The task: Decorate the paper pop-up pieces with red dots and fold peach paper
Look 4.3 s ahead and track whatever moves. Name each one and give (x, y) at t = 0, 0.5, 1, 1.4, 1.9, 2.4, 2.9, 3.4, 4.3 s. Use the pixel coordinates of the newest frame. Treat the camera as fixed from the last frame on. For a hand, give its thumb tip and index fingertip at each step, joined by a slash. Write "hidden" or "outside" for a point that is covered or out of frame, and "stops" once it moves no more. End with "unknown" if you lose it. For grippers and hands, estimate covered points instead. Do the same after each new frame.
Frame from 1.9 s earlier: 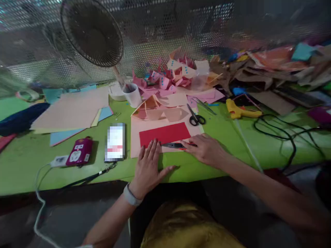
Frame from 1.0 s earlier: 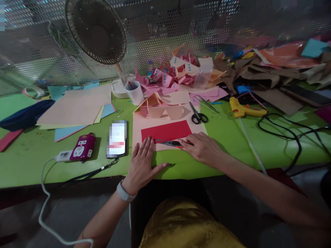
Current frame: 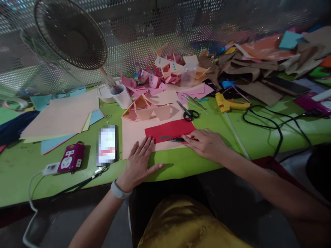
orange and black utility knife: (183, 141) (180, 141) (181, 141) (182, 140) (182, 140) (182, 141) (180, 142) (179, 142) (176, 144)
right hand: (186, 143)/(183, 136) (185, 144)/(181, 138) (186, 142)/(181, 137) (188, 142)/(183, 137) (188, 142)/(183, 137) (186, 144)/(182, 138) (186, 144)/(180, 138) (184, 145)/(179, 139) (183, 146)/(177, 140)

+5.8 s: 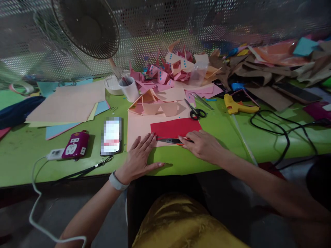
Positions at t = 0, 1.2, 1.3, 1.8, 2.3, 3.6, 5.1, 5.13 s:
orange and black utility knife: (179, 141) (176, 141) (176, 141) (178, 140) (206, 137) (215, 115) stops
black-handled scissors: (194, 112) (194, 112) (194, 112) (194, 112) (194, 112) (194, 112) (182, 127) (182, 128)
thin red paper strip: hidden hidden hidden hidden hidden (185, 126) (159, 118) (159, 118)
left hand: (163, 164)/(160, 137) (158, 161)/(156, 137) (158, 160)/(157, 138) (160, 150)/(160, 131) (167, 142)/(168, 133) (189, 133)/(189, 124) (162, 117)/(162, 120) (162, 117)/(162, 119)
right hand: (183, 144)/(179, 137) (180, 144)/(177, 138) (181, 144)/(176, 137) (184, 145)/(180, 138) (214, 140)/(207, 133) (193, 125)/(191, 127) (179, 131)/(184, 134) (179, 133)/(183, 135)

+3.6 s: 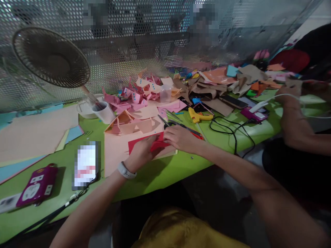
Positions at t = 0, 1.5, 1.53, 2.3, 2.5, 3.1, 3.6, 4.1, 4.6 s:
black-handled scissors: (167, 123) (155, 143) (155, 144) (155, 148) stops
thin red paper strip: (159, 142) (135, 138) (134, 138) (132, 143) stops
left hand: (163, 148)/(162, 139) (136, 137)/(138, 139) (136, 137)/(138, 138) (138, 140)/(142, 141) stops
right hand: (165, 140)/(165, 141) (153, 148)/(159, 149) (152, 149)/(159, 150) (154, 158)/(161, 153) stops

